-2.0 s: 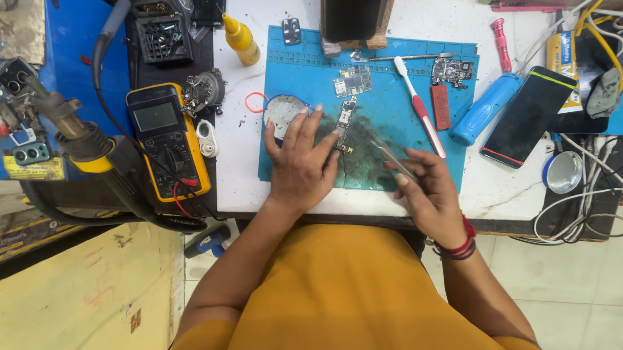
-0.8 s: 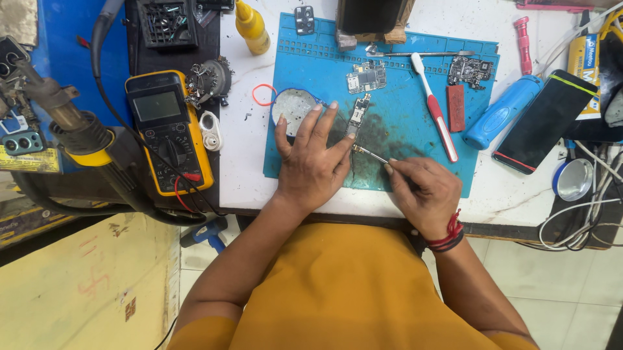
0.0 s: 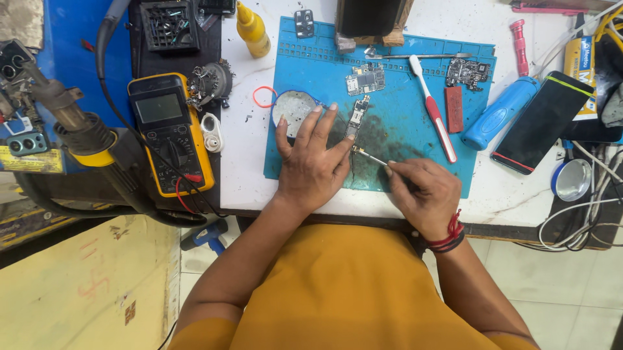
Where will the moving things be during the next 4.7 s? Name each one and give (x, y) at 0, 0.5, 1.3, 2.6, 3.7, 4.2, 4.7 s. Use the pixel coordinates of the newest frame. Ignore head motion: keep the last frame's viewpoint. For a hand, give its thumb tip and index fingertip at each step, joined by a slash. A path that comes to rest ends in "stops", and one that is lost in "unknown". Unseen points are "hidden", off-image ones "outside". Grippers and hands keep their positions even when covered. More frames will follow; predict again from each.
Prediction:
metal tweezers: (385, 164) (384, 164) (393, 159) (385, 167) (313, 177) (311, 162) (316, 158)
left hand: (347, 155)/(351, 141) (347, 156)/(351, 142) (345, 156)/(350, 142) (346, 157)/(348, 150) (333, 171)/(331, 160) (335, 167)/(330, 154) (338, 162)/(334, 149)
right hand: (390, 172)/(392, 164) (391, 172)/(392, 164) (402, 169)/(403, 157) (394, 178)/(392, 169) outside unknown

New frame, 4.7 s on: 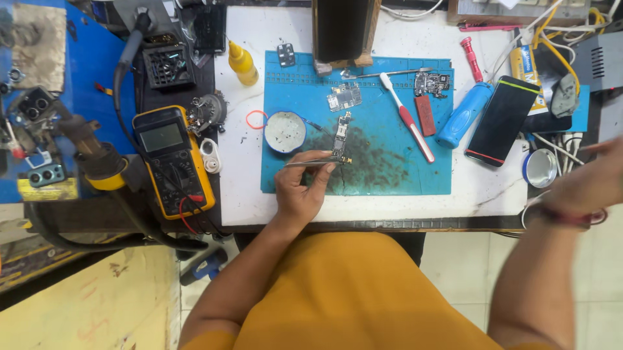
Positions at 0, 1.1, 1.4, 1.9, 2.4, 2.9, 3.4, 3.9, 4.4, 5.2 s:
green soldering iron: hidden (451, 164) (452, 163) (417, 182) (389, 189) (388, 190) (386, 190) (391, 187) (384, 189) (386, 189)
right hand: outside (446, 150)/(450, 154) (446, 150)/(451, 153) (405, 172)/(410, 167) (376, 182)/(381, 179) (376, 183)/(383, 181) (374, 184)/(379, 181) (379, 180)/(383, 175) (372, 181)/(379, 180) (372, 180)/(380, 181)

